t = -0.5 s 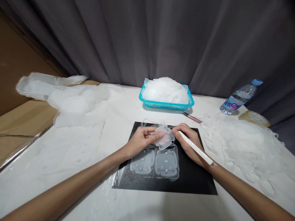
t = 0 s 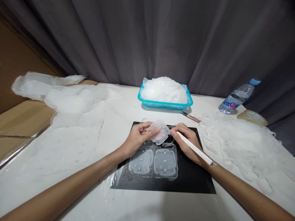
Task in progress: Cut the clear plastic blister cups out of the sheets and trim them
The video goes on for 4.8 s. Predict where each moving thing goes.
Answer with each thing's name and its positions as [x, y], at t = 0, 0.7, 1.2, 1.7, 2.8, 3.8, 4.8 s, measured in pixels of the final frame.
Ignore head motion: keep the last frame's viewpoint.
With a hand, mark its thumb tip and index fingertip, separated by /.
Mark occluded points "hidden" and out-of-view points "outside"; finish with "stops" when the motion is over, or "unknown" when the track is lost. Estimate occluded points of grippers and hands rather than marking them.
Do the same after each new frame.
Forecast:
white craft knife: [194, 147] [192, 147] [191, 147] [197, 143] [187, 114] [167, 159] [165, 163]
clear plastic blister sheet: [153, 157] [153, 157] [153, 157] [153, 157] [151, 156] [149, 163] [149, 165]
clear plastic blister cup: [159, 132] [161, 133] [161, 136] [169, 133] hidden hidden hidden
left hand: [161, 131]/[162, 130] [162, 132]/[160, 131] [163, 135]/[159, 134] [164, 139]/[163, 138] [156, 135]/[157, 137] [142, 161]/[145, 142] [142, 163]/[146, 144]
right hand: [172, 132]/[171, 137] [172, 130]/[172, 135] [171, 132]/[171, 136] [176, 125]/[177, 131] [182, 98]/[178, 100] [144, 160]/[150, 158] [147, 159]/[147, 160]

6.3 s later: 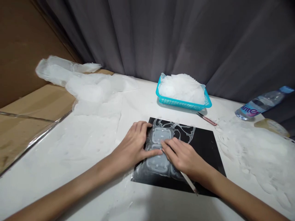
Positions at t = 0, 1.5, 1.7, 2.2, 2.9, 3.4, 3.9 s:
white craft knife: [186, 178] [215, 147] [222, 138] [183, 164] [196, 155] [187, 144] [188, 148]
clear plastic blister cup: [161, 136] [161, 133] [154, 128] [156, 128] [155, 132] [158, 134] [157, 135]
left hand: [164, 151]/[155, 129] [167, 137]/[165, 138] [163, 128]/[161, 133] [164, 131]/[163, 131] [163, 136]/[155, 139] [165, 136]/[161, 137] [165, 138]/[161, 141]
right hand: [169, 151]/[160, 143] [181, 139]/[168, 128] [195, 119]/[188, 125] [164, 143]/[165, 145] [181, 132]/[182, 140] [170, 136]/[165, 129] [163, 147]/[165, 146]

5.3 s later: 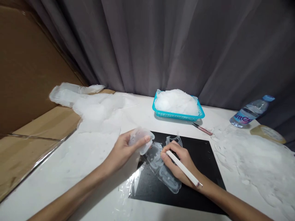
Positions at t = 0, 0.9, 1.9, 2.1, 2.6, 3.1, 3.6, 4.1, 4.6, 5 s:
white craft knife: [183, 167] [188, 157] [190, 149] [192, 149] [197, 153] [201, 116] [200, 118] [205, 171] [201, 177] [201, 178]
clear plastic blister sheet: [162, 166] [171, 168] [175, 170] [175, 170] [175, 170] [167, 162] [171, 165] [168, 156] [169, 153] [166, 153]
clear plastic blister cup: [141, 141] [155, 155] [163, 155] [163, 155] [166, 144] hidden hidden hidden hidden hidden
clear plastic blister cup: hidden hidden hidden hidden hidden hidden hidden [177, 166] [177, 159] [177, 159]
left hand: [149, 134]/[145, 140] [161, 148]/[161, 160] [145, 132]/[170, 147] [145, 131]/[170, 144] [159, 152]/[166, 147] [160, 169]/[166, 149] [171, 175]/[165, 150] [170, 174]/[171, 164] [168, 167]/[173, 162] [172, 182]/[176, 176]
right hand: [164, 155]/[164, 158] [175, 142]/[170, 143] [180, 137]/[176, 139] [181, 137]/[177, 139] [175, 140]/[176, 143] [197, 104]/[195, 107] [195, 107]/[194, 109] [186, 165]/[181, 160] [182, 178]/[181, 177] [181, 177]/[180, 176]

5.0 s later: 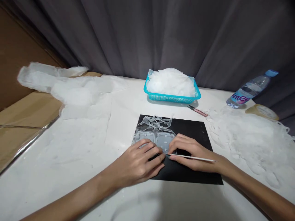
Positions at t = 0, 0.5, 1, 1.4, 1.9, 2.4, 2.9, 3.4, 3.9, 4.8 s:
white craft knife: [191, 158] [193, 163] [198, 171] [195, 181] [199, 171] [196, 172] [196, 167] [194, 166] [196, 174] [188, 173]
left hand: [163, 163]/[167, 157] [162, 163]/[167, 158] [163, 163]/[164, 161] [163, 163]/[165, 159] [162, 161]/[164, 159] [163, 161]/[164, 160] [161, 164]/[165, 162] [162, 164]/[165, 162] [162, 164]/[165, 161] [165, 158]/[159, 174]
right hand: [172, 158]/[171, 157] [171, 159]/[170, 158] [174, 158]/[173, 160] [173, 158]/[170, 161] [175, 160]/[175, 161] [174, 159]/[171, 160] [173, 159]/[174, 161] [172, 157]/[172, 158] [173, 156]/[173, 160] [170, 152]/[165, 145]

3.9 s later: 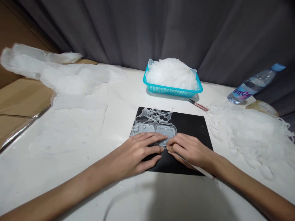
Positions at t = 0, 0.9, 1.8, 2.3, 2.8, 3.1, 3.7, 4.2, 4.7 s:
white craft knife: [195, 166] [186, 166] [187, 171] [216, 115] [200, 141] [210, 137] [195, 156] [202, 159] [195, 146]
clear plastic blister sheet: [155, 128] [152, 127] [152, 127] [174, 117] [165, 128] [171, 129] [169, 134] [170, 131] [170, 139]
clear plastic blister cup: [165, 134] [165, 134] [161, 131] [185, 109] [164, 132] [157, 133] [156, 143] [154, 136] [156, 141]
left hand: [160, 157]/[163, 154] [164, 151]/[156, 166] [163, 141]/[158, 158] [156, 147]/[152, 161] [163, 134]/[165, 134] [163, 132]/[156, 136] [163, 133]/[163, 139] [155, 122]/[153, 129] [164, 135]/[157, 135]
right hand: [172, 149]/[171, 153] [168, 145]/[164, 138] [166, 147]/[161, 144] [195, 100]/[191, 100] [176, 138]/[164, 132] [184, 118]/[178, 121] [174, 133]/[175, 140] [179, 134]/[182, 141] [168, 137]/[163, 134]

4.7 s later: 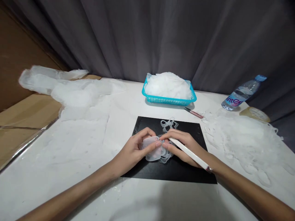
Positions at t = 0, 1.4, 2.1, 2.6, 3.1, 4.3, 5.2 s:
white craft knife: [189, 153] [191, 157] [193, 153] [201, 170] [201, 170] [192, 167] [191, 163]
clear plastic blister cup: [153, 149] [154, 148] [155, 144] [153, 141] [151, 138] [148, 138] [157, 144]
left hand: [160, 143]/[155, 143] [155, 136]/[151, 140] [148, 130]/[150, 135] [139, 123]/[147, 133] [136, 122]/[137, 135] [144, 128]/[152, 131] [150, 133]/[161, 134]
right hand: [164, 145]/[160, 142] [168, 141]/[164, 141] [169, 138]/[169, 145] [170, 151]/[180, 158] [179, 144]/[185, 155] [172, 144]/[172, 151] [172, 143]/[170, 145]

